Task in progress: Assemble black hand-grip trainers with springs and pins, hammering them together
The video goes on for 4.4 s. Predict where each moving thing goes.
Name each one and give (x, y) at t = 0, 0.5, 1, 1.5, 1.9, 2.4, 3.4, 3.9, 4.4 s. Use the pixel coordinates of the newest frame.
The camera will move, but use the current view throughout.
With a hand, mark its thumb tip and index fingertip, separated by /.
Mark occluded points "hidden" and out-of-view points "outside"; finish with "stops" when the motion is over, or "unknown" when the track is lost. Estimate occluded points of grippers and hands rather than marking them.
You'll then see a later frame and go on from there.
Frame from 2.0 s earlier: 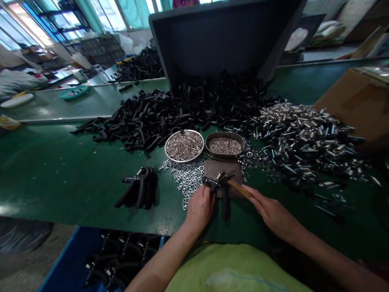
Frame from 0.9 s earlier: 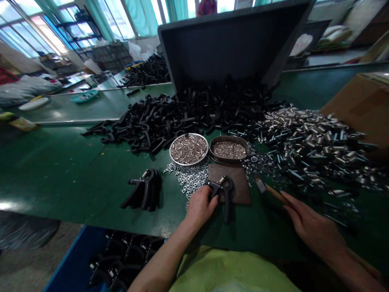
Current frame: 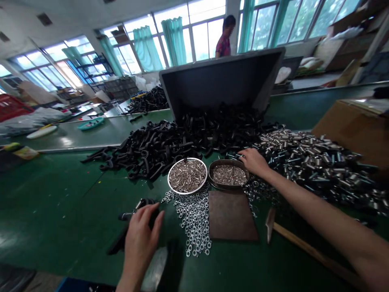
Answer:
black plastic grip handle: hidden (240, 141) (234, 212) (176, 223) (194, 209) (195, 207) (205, 232) (227, 252) hidden
silver metal spring: hidden hidden hidden hidden (279, 173) (268, 199) (234, 226) (236, 224) (220, 220)
left hand: (162, 213)/(159, 205) (212, 210)/(214, 205) (241, 216)/(238, 204) (186, 220)/(186, 215) (189, 212)/(195, 203) (191, 207)/(192, 204) (227, 234)/(222, 227) (241, 237)/(234, 237) unknown
right hand: (241, 158)/(238, 155) (242, 146)/(238, 144) (261, 194)/(253, 190) (295, 172)/(294, 167) (279, 173)/(274, 169) (267, 201)/(262, 192) (230, 231)/(229, 223) (234, 228)/(230, 217) (216, 217)/(213, 215)

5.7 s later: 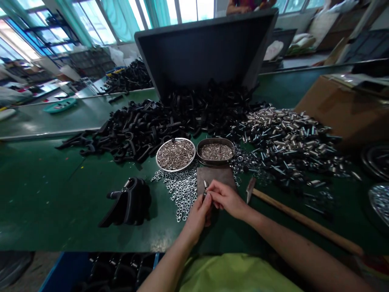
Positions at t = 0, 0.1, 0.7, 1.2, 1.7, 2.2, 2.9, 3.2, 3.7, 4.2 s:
black plastic grip handle: (208, 207) (211, 208) (202, 208) (206, 206) (199, 200) (201, 201) (198, 191) (209, 193) stops
silver metal spring: (206, 186) (209, 186) (200, 190) (201, 188) (194, 182) (194, 183) (202, 178) (211, 183) (212, 183) hidden
adjusting screw with black knob: hidden hidden (243, 165) (221, 186) (208, 193) (208, 194) (207, 190) hidden hidden hidden
left hand: (211, 194)/(213, 205) (211, 194)/(215, 205) (199, 188)/(203, 194) (200, 189)/(205, 194) (198, 188)/(201, 193) (199, 188)/(202, 190) (210, 196)/(196, 186) (217, 202)/(209, 189) stops
right hand: (209, 190)/(207, 194) (214, 187)/(213, 190) (249, 169)/(242, 169) (224, 184)/(219, 181) (208, 187)/(204, 185) (211, 190)/(205, 189) (200, 175)/(204, 181) (182, 156)/(185, 158) (196, 162)/(194, 164) (209, 186)/(205, 187)

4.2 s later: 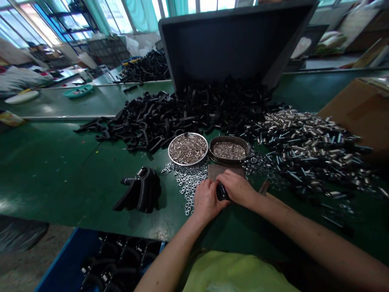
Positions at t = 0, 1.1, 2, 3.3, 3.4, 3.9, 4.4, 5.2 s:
wooden-handled hammer: (277, 200) (277, 200) (277, 200) (267, 200) (273, 195) (288, 208) (314, 216) (314, 216)
black plastic grip handle: (221, 191) (219, 190) (217, 194) (224, 194) (223, 192) (224, 192) (226, 195) (230, 211)
silver metal spring: hidden (226, 181) (225, 173) (230, 183) (230, 184) (230, 183) (232, 188) hidden
left hand: (228, 201)/(222, 189) (229, 199)/(222, 180) (223, 184)/(222, 178) (231, 205)/(224, 187) (231, 205)/(224, 187) (231, 203)/(222, 187) (235, 201)/(231, 190) (173, 136)/(169, 135)
right hand: (221, 184)/(217, 185) (229, 148)/(226, 148) (230, 181)/(230, 180) (256, 198)/(244, 188) (263, 195)/(249, 183) (274, 204)/(268, 191) (233, 191)/(227, 190) (238, 200)/(231, 194)

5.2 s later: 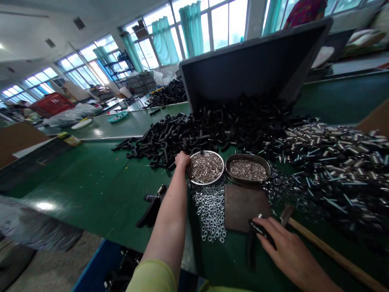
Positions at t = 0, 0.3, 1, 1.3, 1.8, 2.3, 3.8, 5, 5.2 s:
black plastic grip handle: (252, 242) (255, 226) (267, 243) (262, 240) (262, 248) (254, 237) (243, 222) stops
black hooked grip handle: hidden (183, 160) (192, 156) (228, 213) (236, 217) (235, 217) (226, 217) (226, 217) (229, 212)
silver metal spring: hidden hidden (254, 215) (254, 202) (251, 211) (246, 211) (238, 198) stops
adjusting screw with black knob: (266, 235) (269, 233) (275, 228) (279, 225) (272, 233) hidden hidden hidden hidden
left hand: (190, 154)/(186, 153) (189, 156)/(187, 155) (198, 156)/(193, 148) (251, 227)/(236, 202) (267, 243)/(245, 212) (256, 241)/(240, 195) (206, 174)/(205, 175) (225, 201)/(225, 200) (232, 202)/(231, 205)
right hand: (260, 231)/(252, 222) (248, 225)/(245, 215) (260, 217)/(254, 218) (264, 213)/(257, 214) (257, 222)/(254, 226) (245, 218)/(241, 225) (211, 172)/(211, 173) (236, 191)/(235, 193) (242, 196)/(239, 194)

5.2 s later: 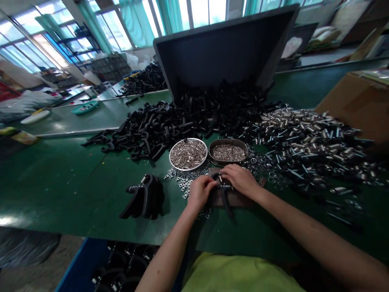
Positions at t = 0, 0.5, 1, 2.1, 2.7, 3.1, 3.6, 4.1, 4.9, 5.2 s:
wooden-handled hammer: (263, 184) (293, 207) (259, 187) (268, 185) (268, 185) (268, 185) hidden hidden hidden (296, 203)
black plastic grip handle: (226, 200) (227, 200) (226, 201) (212, 191) (220, 186) (217, 194) (217, 194) (217, 194) (219, 194) hidden
black hooked grip handle: (213, 191) (217, 182) (216, 182) (225, 203) (232, 193) (232, 203) stops
silver metal spring: (221, 178) (222, 179) (222, 179) (231, 183) stops
adjusting screw with black knob: hidden (232, 188) (232, 189) (219, 178) (218, 182) (219, 185) (219, 185) (219, 185) hidden hidden
left hand: (215, 182)/(215, 184) (222, 185)/(219, 187) (218, 190)/(221, 185) (227, 197)/(227, 193) (230, 196)/(231, 188) (224, 156)/(224, 154) (222, 153)/(225, 154) (224, 161)/(219, 161) (232, 192)/(230, 186) (232, 191)/(230, 184)
right hand: (224, 175)/(221, 174) (274, 198)/(273, 195) (253, 184)/(245, 179) (259, 174)/(255, 169) (225, 154)/(226, 155) (233, 149)/(230, 150) (238, 174)/(237, 175) (236, 180)/(235, 181) (252, 185)/(249, 183) (284, 203)/(285, 197)

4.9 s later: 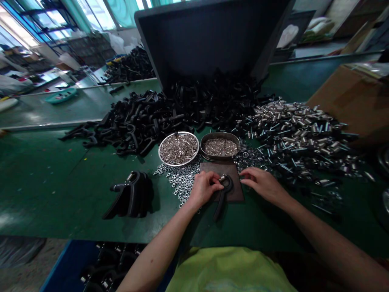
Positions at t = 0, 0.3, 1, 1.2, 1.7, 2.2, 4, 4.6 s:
wooden-handled hammer: hidden (285, 198) (262, 180) (254, 188) (254, 187) (251, 198) (247, 196) hidden
stack of black hand-grip trainers: (136, 193) (136, 193) (136, 193) (136, 193) (136, 193) (136, 193) (127, 192) (121, 208)
black plastic grip handle: (210, 190) hidden hidden hidden hidden (208, 182) hidden hidden
left hand: (223, 187)/(221, 181) (224, 187)/(221, 179) (224, 186)/(221, 176) (224, 187)/(221, 177) (223, 184)/(223, 171) (211, 190)/(210, 189) unknown
right hand: (243, 180)/(241, 178) (273, 197)/(274, 191) (257, 181)/(247, 167) (251, 186)/(241, 177) (254, 186)/(246, 179) (247, 197)/(233, 183) (122, 177)/(127, 179) (116, 231)/(118, 184)

